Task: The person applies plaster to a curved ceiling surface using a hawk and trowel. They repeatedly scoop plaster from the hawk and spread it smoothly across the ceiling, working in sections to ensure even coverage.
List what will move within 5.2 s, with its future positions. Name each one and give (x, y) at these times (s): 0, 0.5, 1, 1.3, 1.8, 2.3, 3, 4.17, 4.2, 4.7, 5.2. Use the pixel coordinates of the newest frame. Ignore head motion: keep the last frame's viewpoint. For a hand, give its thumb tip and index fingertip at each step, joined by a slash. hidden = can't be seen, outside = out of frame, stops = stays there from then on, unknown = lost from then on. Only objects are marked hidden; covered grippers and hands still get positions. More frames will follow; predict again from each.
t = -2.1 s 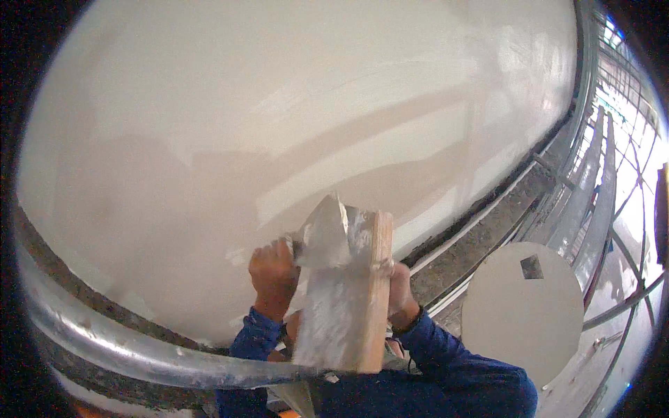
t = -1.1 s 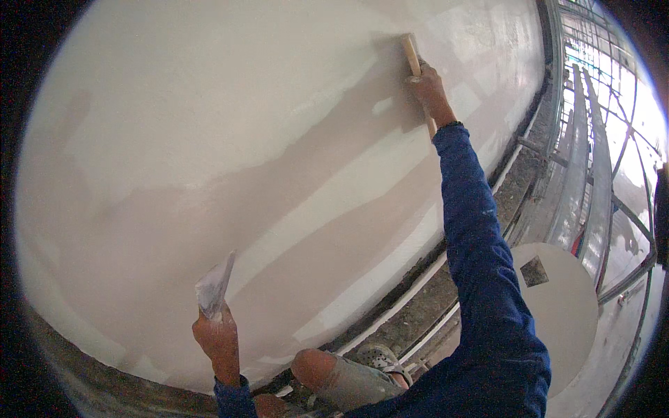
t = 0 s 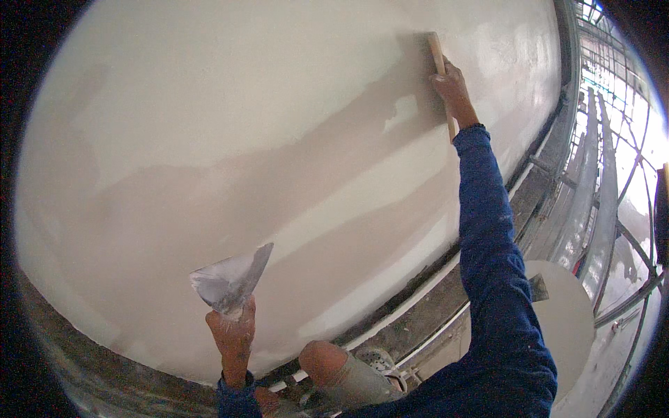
wide rectangular plastering blade with wooden grip: (443, 86) (275, 191) (458, 91) (444, 87) (335, 157) (450, 74) (219, 213) (399, 229) (396, 275) (425, 239) (443, 93)
triangular metal putty knife: (230, 286) (220, 292) (197, 301) (206, 296) (223, 298) (200, 299) (157, 332) (267, 307) (291, 312) (233, 323) (214, 304)
left hand: (251, 299)/(240, 296) (242, 304)/(226, 295) (226, 307)/(210, 300) (236, 304)/(213, 295) (244, 310)/(231, 304) (228, 309)/(208, 302) (181, 338)/(177, 336) (271, 346)/(283, 325) (278, 351)/(289, 331) (257, 356)/(255, 344) (236, 333)/(229, 327)
right hand: (430, 78)/(438, 59) (262, 218)/(262, 170) (448, 83)/(455, 64) (430, 79)/(438, 59) (339, 169)/(327, 131) (440, 65)/(440, 56) (221, 242)/(216, 201) (364, 275)/(375, 227) (361, 298)/(368, 250) (412, 277)/(413, 258) (433, 104)/(448, 85)

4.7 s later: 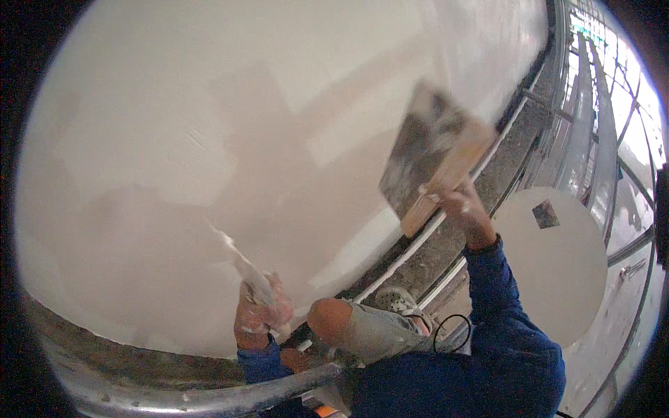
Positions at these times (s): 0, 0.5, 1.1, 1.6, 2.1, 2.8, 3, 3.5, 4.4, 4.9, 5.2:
wide rectangular plastering blade with wooden grip: (434, 157) (429, 24) (323, 38) (198, 212) (361, 69) (290, 66) (223, 161) (327, 135) (444, 28) (395, 25) (267, 87)
triangular metal putty knife: (249, 272) (228, 258) (187, 295) (185, 299) (211, 304) (216, 301) (215, 299) (215, 297) (247, 288) (260, 280) (241, 293)
left hand: (278, 303)/(275, 291) (254, 284)/(246, 281) (223, 298)/(217, 300) (232, 302)/(216, 297) (244, 307)/(238, 307) (252, 309)/(237, 299) (255, 308)/(240, 297) (248, 305)/(246, 298) (280, 293)/(271, 284) (291, 300)/(278, 287) (281, 295)/(265, 289)
right hand: (427, 195)/(424, 179) (421, 35)/(433, 18) (323, 59)/(335, 26) (206, 236)/(187, 204) (365, 91)/(369, 57) (298, 91)/(294, 58) (235, 178)/(216, 148) (341, 158)/(333, 125) (436, 22)/(437, 20) (383, 11)/(386, 11) (253, 116)/(267, 77)

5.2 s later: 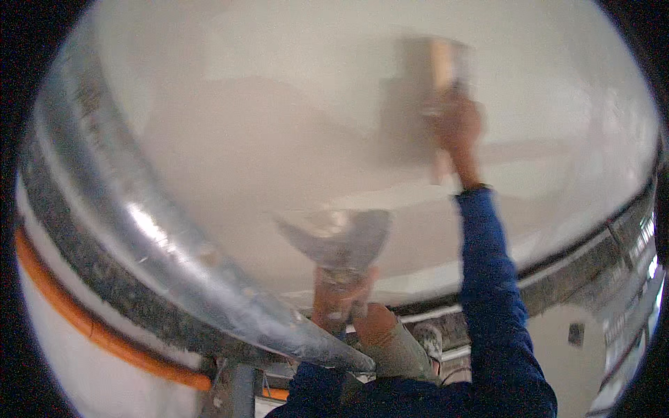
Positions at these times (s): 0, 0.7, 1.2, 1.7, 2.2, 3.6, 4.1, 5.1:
wide rectangular plastering blade with wooden grip: (450, 102) (496, 302) (465, 306) (462, 312) (392, 308) (532, 226) (434, 266) (455, 244)
triangular metal putty knife: (337, 242) (330, 241) (420, 280) (365, 276) (359, 256) (375, 270) (383, 272) (405, 274)
left hand: (376, 264)/(357, 253) (369, 283)/(347, 263) (385, 298)/(364, 275) (371, 299)/(361, 269) (362, 264)/(358, 255) (383, 264)/(380, 261) (392, 268)/(386, 264) (406, 271)/(400, 265)
right hand: (427, 116)/(452, 95) (499, 280)/(491, 273) (455, 296)/(446, 287) (480, 311)/(473, 300) (417, 306)/(401, 300) (524, 236)/(534, 224) (427, 274)/(442, 257) (442, 255)/(462, 238)

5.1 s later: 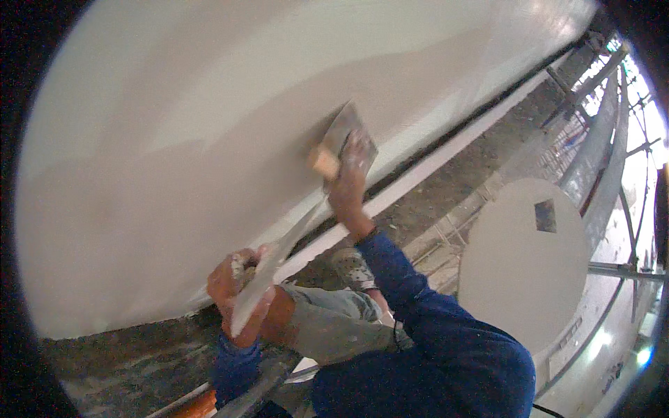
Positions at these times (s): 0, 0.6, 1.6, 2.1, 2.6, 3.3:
wide rectangular plastering blade with wooden grip: (343, 148) (486, 80) (329, 206) (466, 55) (286, 164) (504, 89)
triangular metal putty knife: (267, 272) (299, 279) (372, 301) (401, 294) (415, 342) (375, 308)
left hand: (266, 265)/(252, 262) (283, 269)/(267, 262) (325, 303)/(324, 275) (347, 288)/(344, 271) (349, 328)/(344, 299) (341, 321)/(335, 291)
right hand: (332, 170)/(350, 137) (470, 85)/(480, 74) (328, 203)/(329, 180) (460, 62)/(470, 46) (278, 193)/(282, 159) (482, 91)/(492, 75)

